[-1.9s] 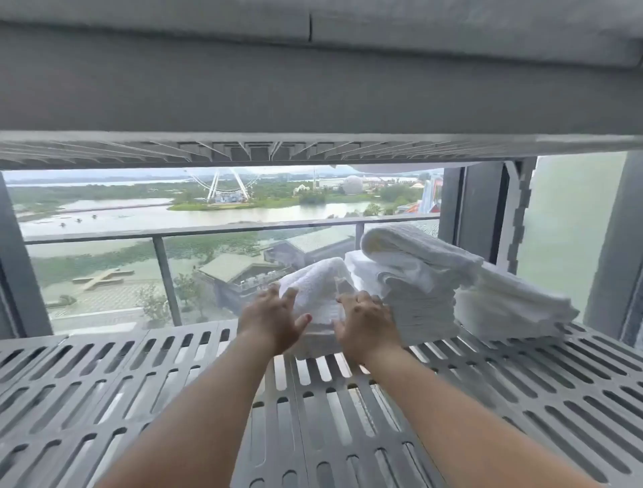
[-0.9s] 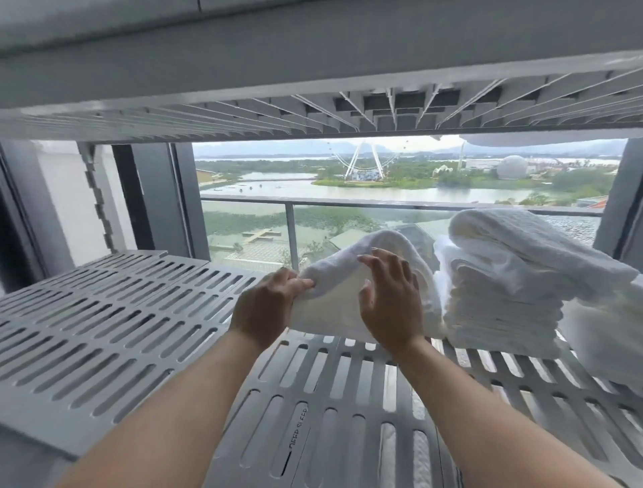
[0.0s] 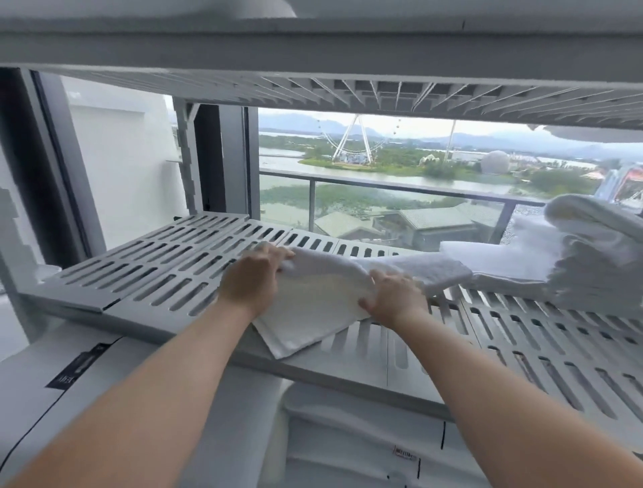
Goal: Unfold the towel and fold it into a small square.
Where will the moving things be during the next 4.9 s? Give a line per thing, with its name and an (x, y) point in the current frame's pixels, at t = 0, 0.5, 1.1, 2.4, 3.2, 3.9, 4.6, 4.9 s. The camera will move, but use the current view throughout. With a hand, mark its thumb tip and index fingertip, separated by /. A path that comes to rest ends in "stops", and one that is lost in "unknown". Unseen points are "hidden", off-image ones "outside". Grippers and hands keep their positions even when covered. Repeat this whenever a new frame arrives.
white towel: (337, 287) (329, 284) (312, 284) stops
white towel: (598, 223) (598, 223) (598, 223) (594, 221) (539, 282) (529, 325) (462, 305) (462, 305)
left hand: (271, 263)/(288, 250) (302, 262)/(302, 263) (415, 268)/(401, 268) (600, 232)/(591, 193) (580, 270)/(568, 267) (561, 301)/(545, 314) outside outside
right hand: (363, 299)/(372, 279) (353, 256)/(345, 252) (480, 279)/(470, 267) outside outside outside/(637, 355) outside outside

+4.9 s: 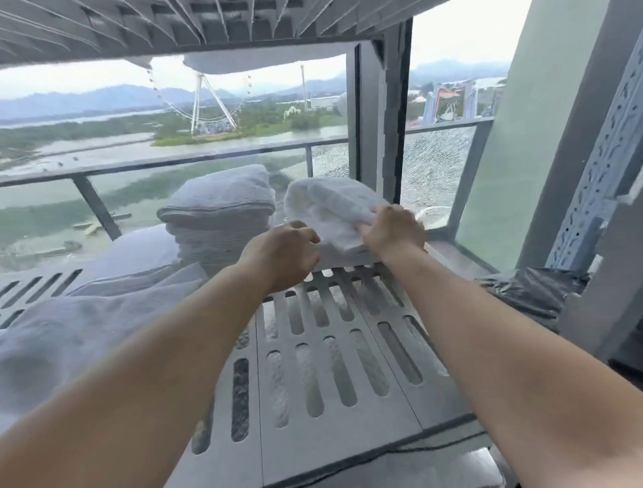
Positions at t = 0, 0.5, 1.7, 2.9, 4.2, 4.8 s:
white towel: (334, 208) (332, 229) (382, 300) (356, 295) (37, 407) hidden
left hand: (319, 252)/(320, 238) (291, 236)/(286, 210) (312, 317)/(299, 270) (263, 308)/(272, 305) outside outside
right hand: (366, 221)/(379, 215) (361, 186)/(374, 198) (415, 336)/(411, 320) (433, 296)/(428, 259) outside outside

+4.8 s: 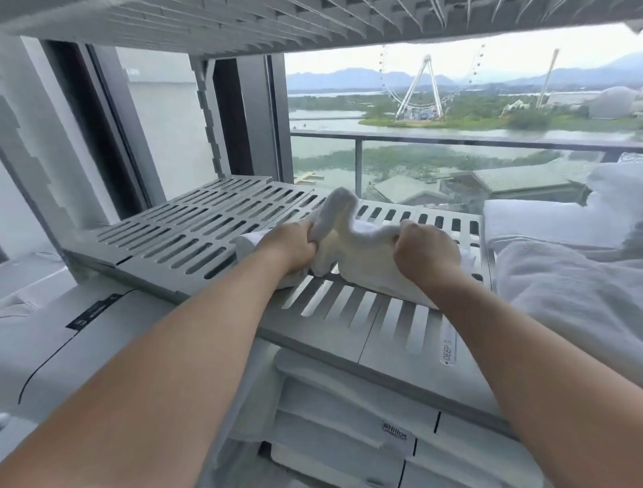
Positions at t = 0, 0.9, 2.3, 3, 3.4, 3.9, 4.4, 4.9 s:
white towel: (347, 247) (376, 284) (374, 310) (382, 295) (383, 302) (389, 295) (375, 295) (370, 300)
left hand: (313, 241)/(317, 233) (253, 219)/(255, 218) (281, 207)/(289, 211) (266, 182)/(281, 183) (255, 210)/(273, 218) (244, 218)/(265, 223) (325, 222)/(327, 220) (304, 222)/(301, 210)
right hand: (409, 235)/(406, 237) (411, 234)/(415, 237) (428, 224)/(419, 220) (443, 173)/(445, 182) (443, 233)/(430, 226) (445, 258)/(439, 245) (338, 219)/(343, 215) (377, 238)/(398, 227)

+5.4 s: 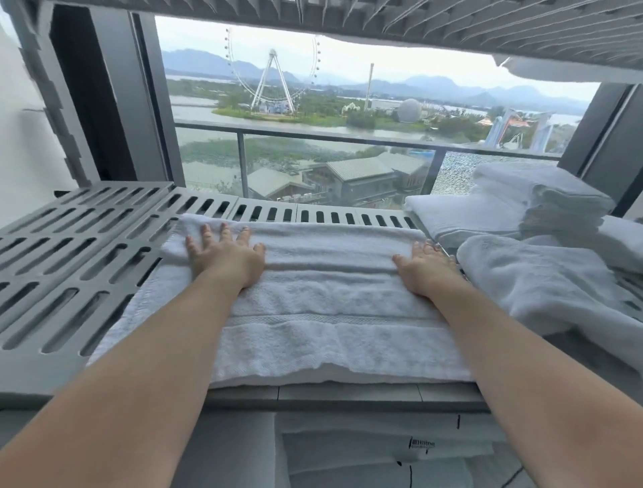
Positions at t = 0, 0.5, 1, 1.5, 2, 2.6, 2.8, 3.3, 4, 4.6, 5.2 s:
white towel: (321, 297) (286, 299) (289, 305) (298, 329) (312, 361) (312, 371) (326, 370) (317, 303) (305, 275) (316, 270) (303, 272)
left hand: (258, 240)/(242, 223) (241, 241)/(226, 222) (271, 274)/(269, 247) (252, 304)/(253, 267) (269, 428)/(256, 342) (192, 452)/(231, 389) (152, 446)/(209, 394) (165, 259)/(153, 274) (216, 240)/(236, 236) (251, 237)/(249, 212) (280, 246)/(270, 228)
right hand: (399, 253)/(420, 241) (295, 262)/(294, 242) (293, 272)/(296, 248) (333, 317)/(334, 277) (370, 450)/(374, 377) (444, 432)/(441, 407) (482, 422)/(461, 394) (471, 278)/(454, 258) (402, 246)/(393, 239) (411, 242)/(399, 228) (318, 255)/(329, 238)

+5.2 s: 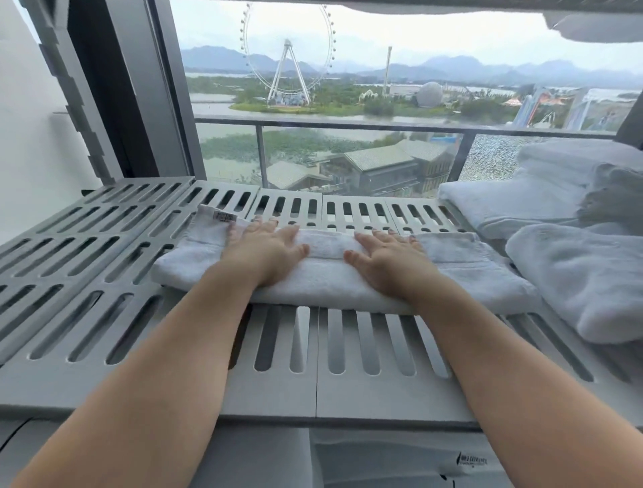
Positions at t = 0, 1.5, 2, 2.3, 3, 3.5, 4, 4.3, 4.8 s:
white towel: (332, 268) (334, 264) (325, 264) (323, 265) (317, 264) (303, 257) (323, 267) (279, 259) (255, 241)
left hand: (306, 241)/(295, 221) (349, 260)/(348, 233) (415, 266)/(395, 239) (418, 263)/(392, 238) (440, 256)/(433, 241) (396, 248)/(389, 234) (327, 237)/(326, 224) (228, 209)/(235, 213) (151, 179)/(218, 207)
right hand: (348, 250)/(359, 230) (448, 248)/(480, 242) (454, 243)/(471, 259) (483, 194)/(440, 229) (444, 253)/(442, 252) (447, 226)/(438, 227) (408, 164)/(395, 167) (294, 155)/(284, 157) (186, 224)/(197, 209)

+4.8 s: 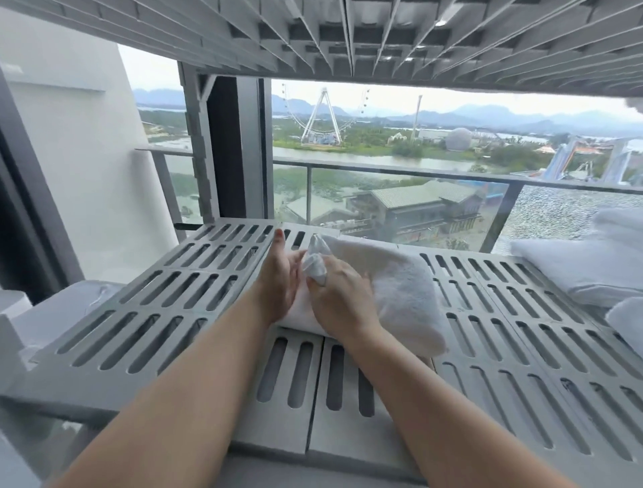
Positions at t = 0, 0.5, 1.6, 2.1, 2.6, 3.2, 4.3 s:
white towel: (367, 292) (349, 300) (366, 305) (366, 319) (437, 324) (479, 287) outside
left hand: (282, 231)/(328, 257) (316, 265)/(326, 261) (371, 266)/(356, 256) (359, 283)/(327, 269) (436, 311)/(396, 277) (479, 298)/(450, 259) outside/(600, 213)
right hand: (314, 273)/(316, 259) (328, 278)/(325, 256) (382, 280)/(405, 259) (408, 267)/(429, 265) (463, 305)/(484, 315) (501, 292)/(520, 255) outside

